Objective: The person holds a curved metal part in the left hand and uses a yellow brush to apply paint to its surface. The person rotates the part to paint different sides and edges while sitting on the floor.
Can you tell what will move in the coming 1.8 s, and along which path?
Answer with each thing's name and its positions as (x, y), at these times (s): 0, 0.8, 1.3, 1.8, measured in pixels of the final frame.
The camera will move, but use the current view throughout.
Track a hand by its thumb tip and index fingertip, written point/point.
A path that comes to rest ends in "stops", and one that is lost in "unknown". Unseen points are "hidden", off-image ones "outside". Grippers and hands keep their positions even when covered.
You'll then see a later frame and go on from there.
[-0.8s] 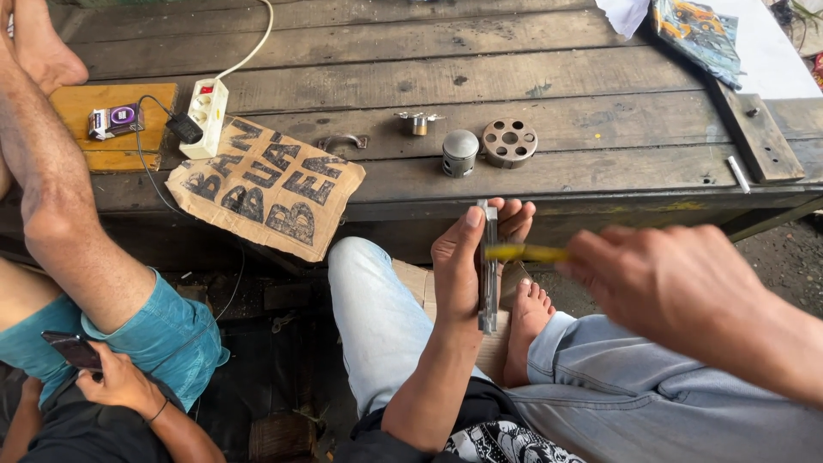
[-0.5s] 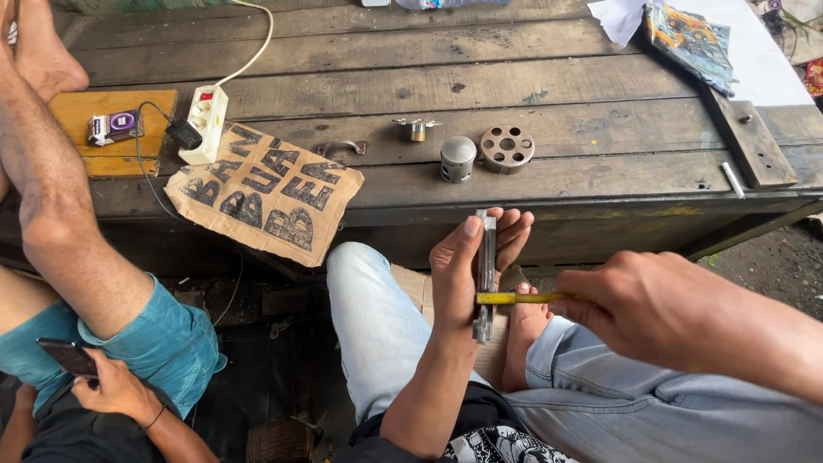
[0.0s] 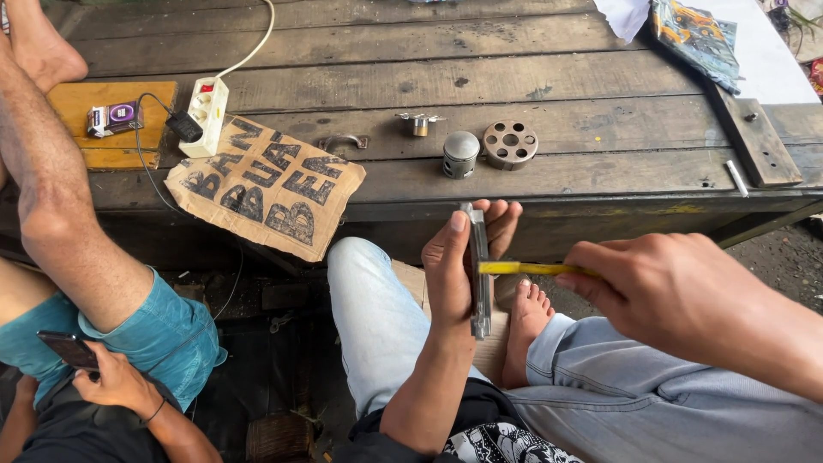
curved metal part: (478, 270) (491, 285) (501, 287) (497, 281)
yellow brush: (530, 269) (530, 301) (541, 273) (538, 285)
left hand: (459, 218)/(488, 210) (489, 232)/(515, 223) (499, 234)/(524, 224) (494, 228)/(519, 220)
right hand: (569, 282)/(597, 284) (560, 310)/(589, 314) (592, 293)/(617, 290) (589, 305)/(602, 301)

